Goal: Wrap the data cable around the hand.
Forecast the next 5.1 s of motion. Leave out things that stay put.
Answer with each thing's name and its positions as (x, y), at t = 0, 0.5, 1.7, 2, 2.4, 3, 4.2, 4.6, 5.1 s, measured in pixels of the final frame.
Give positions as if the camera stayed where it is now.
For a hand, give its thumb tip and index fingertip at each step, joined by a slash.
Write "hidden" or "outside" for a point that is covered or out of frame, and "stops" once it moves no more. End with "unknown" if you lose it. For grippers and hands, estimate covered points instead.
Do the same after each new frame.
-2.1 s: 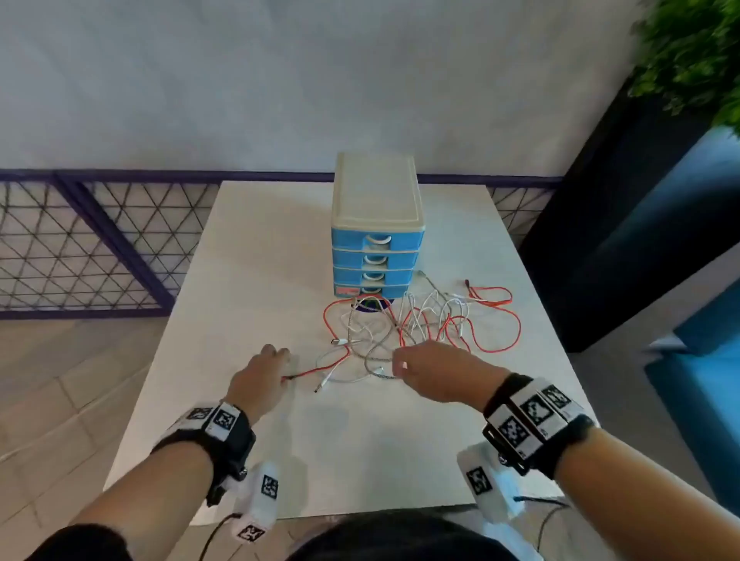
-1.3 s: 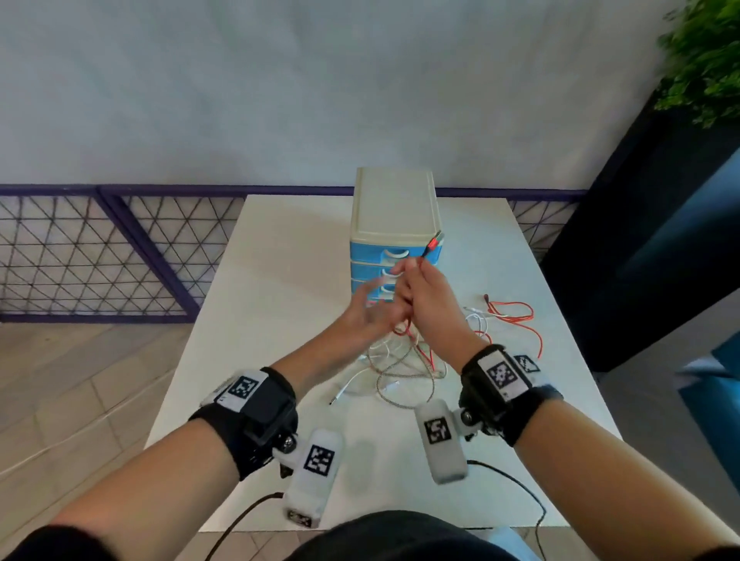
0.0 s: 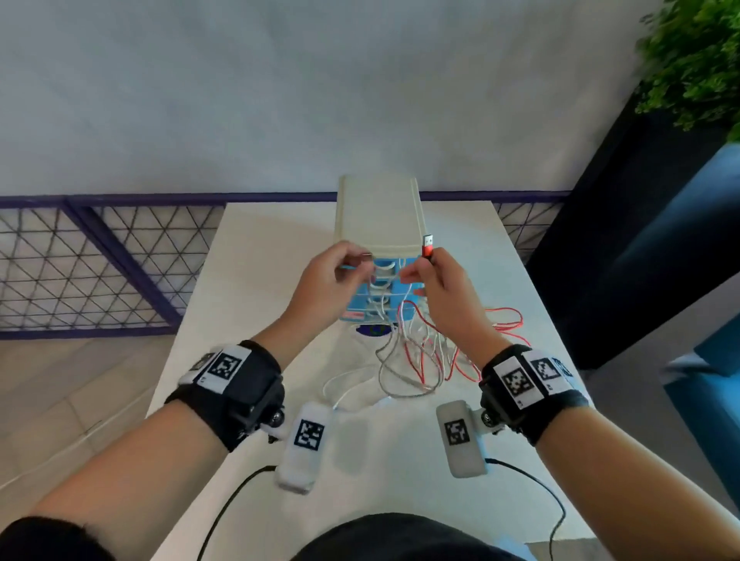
bunch of red, white and grey data cables: (414, 347) (397, 342) (403, 347) (406, 351) (401, 345) (408, 350) (412, 350) (399, 355) (402, 348)
left hand: (369, 266)/(371, 262) (373, 234)/(374, 234) (268, 327)/(282, 332) (316, 287)/(336, 299) (378, 367)/(381, 386) (397, 364)/(375, 283) (339, 352)/(348, 326) (338, 413)/(318, 405) (365, 314)/(357, 317)
right hand: (422, 259)/(413, 272) (375, 259)/(363, 275) (465, 250)/(454, 265) (400, 284)/(393, 304) (412, 267)/(402, 276) (399, 253)/(393, 275) (446, 235)/(446, 263) (424, 246)/(419, 272) (414, 241)/(406, 267)

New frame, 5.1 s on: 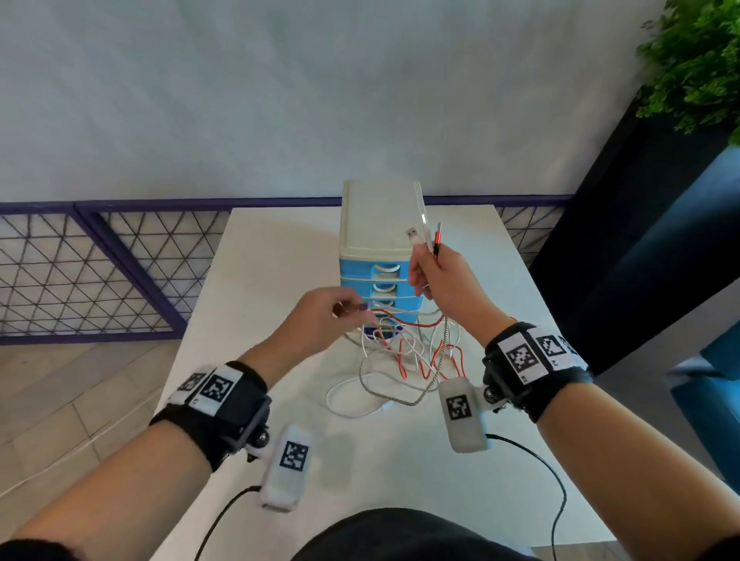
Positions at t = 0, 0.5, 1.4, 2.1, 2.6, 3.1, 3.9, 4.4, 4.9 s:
bunch of red, white and grey data cables: (407, 350) (409, 344) (370, 331) (359, 327) (392, 338) (390, 347) (379, 308) (399, 315) (395, 334)
left hand: (370, 317)/(363, 320) (406, 229)/(406, 241) (333, 228)/(349, 248) (300, 223)/(319, 240) (312, 246)/(323, 269) (377, 306)/(365, 322) (340, 221)/(331, 257) (353, 244)/(344, 275) (379, 280)/(370, 302)
right hand: (418, 245)/(410, 270) (408, 217)/(402, 241) (358, 356)/(348, 341) (354, 331)/(347, 344) (408, 325)/(407, 326) (389, 308)/(384, 310) (406, 334)/(407, 337) (443, 324)/(437, 320) (386, 396)/(379, 401)

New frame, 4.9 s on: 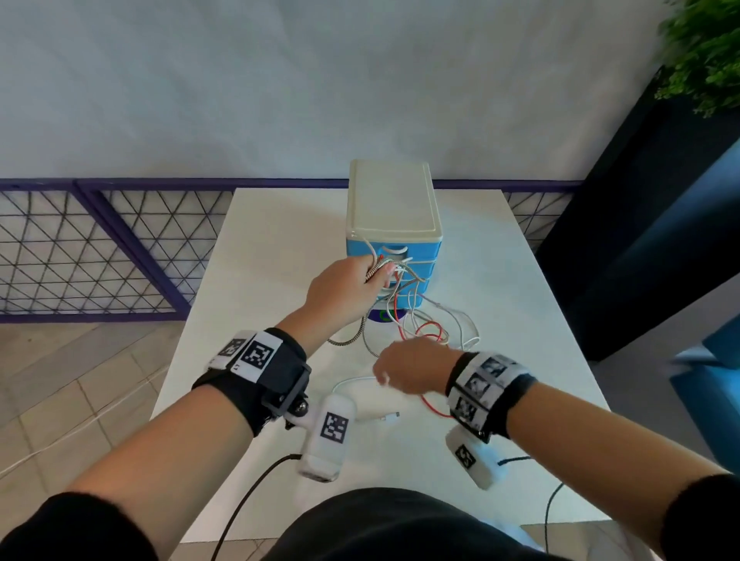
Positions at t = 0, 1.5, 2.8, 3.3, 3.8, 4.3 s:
bunch of red, white and grey data cables: (402, 315) (407, 327) (408, 341) (408, 338) (414, 315) (418, 332)
left hand: (388, 260)/(379, 282) (371, 248)/(378, 249) (421, 245)/(380, 201) (397, 217)/(420, 229) (423, 296)/(419, 320) (393, 295)/(379, 326)
right hand: (392, 376)/(384, 381) (392, 234)/(371, 255) (382, 270)/(395, 280) (380, 260)/(397, 266) (397, 203)/(393, 232) (461, 185)/(457, 214)

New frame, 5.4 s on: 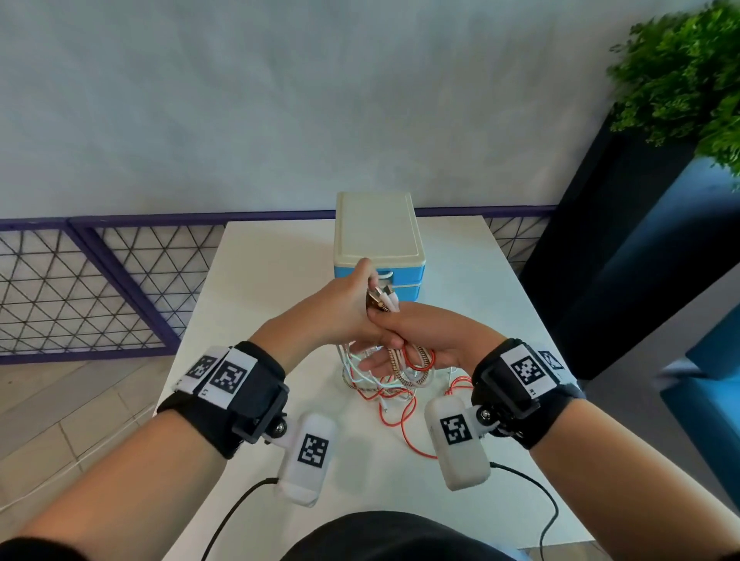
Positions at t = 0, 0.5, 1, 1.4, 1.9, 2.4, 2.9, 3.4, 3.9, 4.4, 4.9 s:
bunch of red, white and grey data cables: (395, 370) (390, 365) (388, 366) (373, 375) (369, 388) (385, 387) (392, 377) (389, 379) (388, 372) (383, 353) (392, 378)
left hand: (402, 344)/(375, 289) (371, 315)/(360, 296) (376, 301)/(371, 320) (369, 276)/(359, 322) (383, 296)/(377, 319) (392, 316)/(396, 307) (416, 328)/(412, 364) (403, 344)/(389, 366) (371, 317)/(363, 342) (365, 327)/(367, 337) (400, 318)/(402, 355)
right hand: (365, 307)/(355, 329) (374, 302)/(370, 326) (375, 300)/(380, 322) (385, 280)/(390, 298) (398, 255)/(398, 282) (368, 263)/(377, 291) (410, 236)/(414, 258) (413, 234)/(416, 258) (434, 235)/(440, 256) (410, 240)/(419, 261) (411, 232)/(421, 251)

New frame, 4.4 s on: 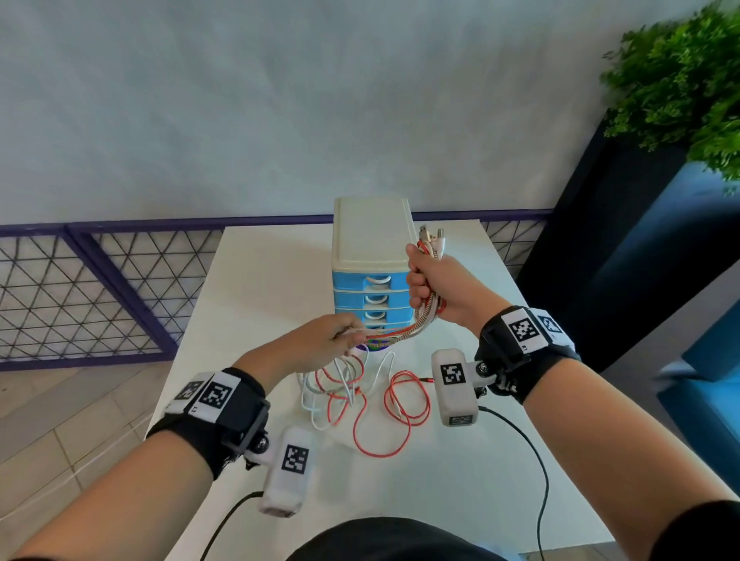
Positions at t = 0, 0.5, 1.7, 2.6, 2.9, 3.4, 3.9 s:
bunch of red, white and grey data cables: (382, 359) (391, 384) (380, 357) (379, 340) (388, 344) (398, 338) (396, 325)
left hand: (363, 333)/(365, 342) (398, 323)/(400, 360) (386, 319)/(358, 316) (350, 295)/(358, 332) (376, 303)/(376, 327) (399, 312)/(404, 326) (412, 329)/(399, 367)
right hand: (407, 246)/(416, 267) (408, 238)/(418, 256) (363, 298)/(381, 320) (382, 286)/(383, 302) (376, 260)/(381, 296) (362, 278)/(373, 302) (398, 246)/(399, 275)

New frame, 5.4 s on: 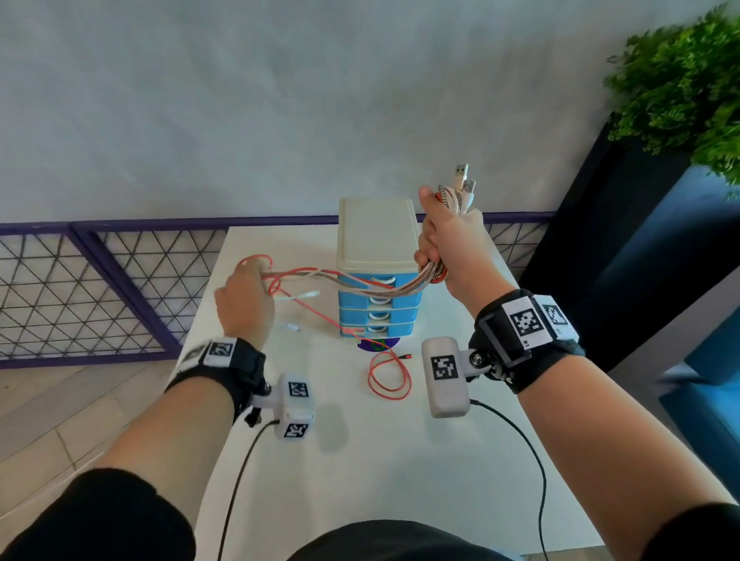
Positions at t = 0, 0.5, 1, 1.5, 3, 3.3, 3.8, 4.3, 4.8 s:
bunch of red, white and grey data cables: (399, 283) (391, 317) (405, 306) (410, 314) (400, 304) (404, 298) stops
left hand: (263, 285)/(276, 272) (330, 344)/(329, 332) (416, 320)/(400, 344) (397, 318)/(397, 351) (378, 298)/(372, 309) (372, 339)/(362, 346) (346, 348)/(352, 343) (333, 364)/(333, 375) (323, 354)/(326, 363)
right hand: (422, 188)/(441, 218) (411, 232)/(422, 256) (414, 228)/(420, 251) (448, 229)/(449, 249) (400, 259)/(402, 268) (402, 256)/(407, 264) (417, 252)/(423, 262) (417, 244)/(424, 254) (410, 239)/(416, 250)

